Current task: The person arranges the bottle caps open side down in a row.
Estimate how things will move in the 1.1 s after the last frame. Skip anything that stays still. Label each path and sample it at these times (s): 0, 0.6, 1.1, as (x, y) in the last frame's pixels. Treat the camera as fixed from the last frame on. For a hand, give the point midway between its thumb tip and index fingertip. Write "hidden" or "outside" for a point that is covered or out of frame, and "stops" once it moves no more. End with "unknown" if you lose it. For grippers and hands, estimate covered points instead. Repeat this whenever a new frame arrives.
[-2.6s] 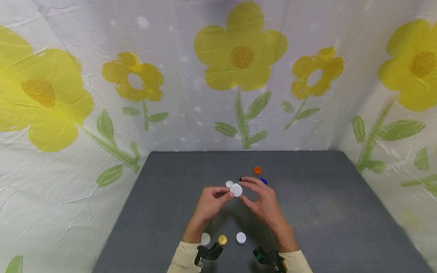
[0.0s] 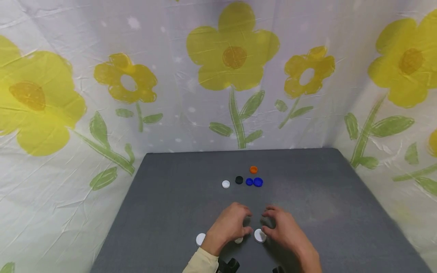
left hand: (247, 221) (219, 183) (217, 178)
right hand: (258, 221) (238, 187) (228, 179)

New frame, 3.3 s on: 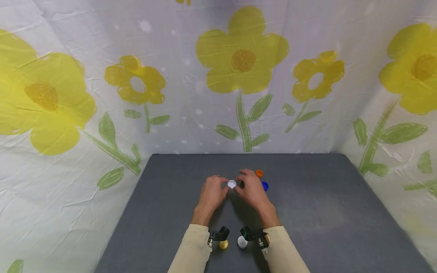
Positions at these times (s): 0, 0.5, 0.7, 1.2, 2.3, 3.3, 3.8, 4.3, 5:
white bottle cap with green logo: (231, 184) (233, 189) (233, 192) (234, 189) (232, 186) (226, 187) (212, 194) (207, 206) (206, 212)
left hand: (225, 184) (226, 188) (226, 191) (228, 189) (226, 186) (220, 187) (206, 196) (202, 207) (201, 213)
right hand: (231, 184) (231, 188) (231, 191) (232, 190) (230, 186) (224, 188) (211, 195) (206, 205) (205, 212)

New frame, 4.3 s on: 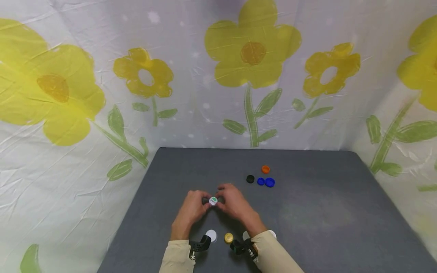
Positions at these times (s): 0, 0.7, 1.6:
left hand: (208, 201) (206, 207) (217, 184)
right hand: (212, 200) (211, 206) (233, 182)

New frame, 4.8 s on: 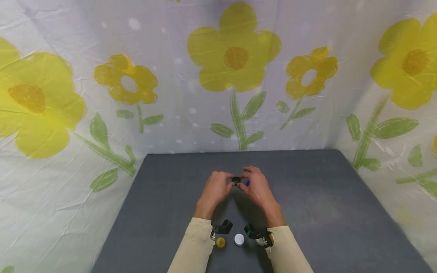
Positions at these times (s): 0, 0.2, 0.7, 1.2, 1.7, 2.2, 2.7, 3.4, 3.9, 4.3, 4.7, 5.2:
black bottle cap: (236, 180) (235, 182) (234, 187) (235, 187) (233, 188) (231, 184) (229, 185) (230, 185) (224, 193) (220, 201) (220, 206) (219, 208)
left hand: (229, 180) (228, 182) (227, 188) (227, 187) (227, 186) (224, 184) (223, 186) (223, 185) (218, 193) (214, 202) (214, 206) (212, 210)
right hand: (235, 181) (233, 183) (232, 188) (233, 188) (232, 188) (232, 183) (229, 185) (228, 186) (222, 194) (218, 202) (218, 207) (218, 209)

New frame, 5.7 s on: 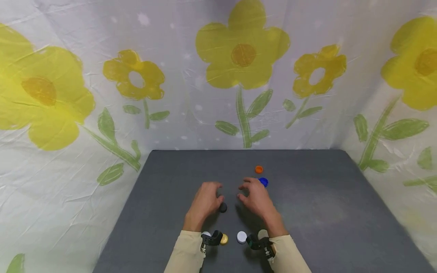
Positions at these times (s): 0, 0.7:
left hand: (219, 190) (238, 175)
right hand: (235, 192) (254, 176)

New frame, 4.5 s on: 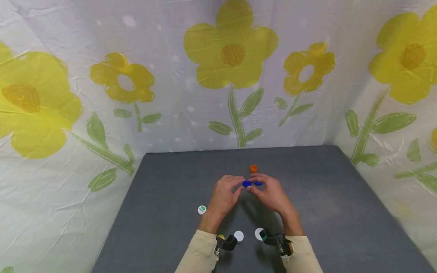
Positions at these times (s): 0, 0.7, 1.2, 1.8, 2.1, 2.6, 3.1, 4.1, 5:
small blue bottle cap: (247, 184) (241, 178) (241, 180) (241, 184) (238, 190) (236, 200) (236, 205) stops
left hand: (240, 182) (234, 179) (234, 182) (235, 185) (233, 191) (230, 200) (229, 206) (238, 181) (251, 178)
right hand: (244, 185) (241, 179) (238, 181) (238, 185) (236, 191) (234, 200) (233, 205) (254, 182) (260, 175)

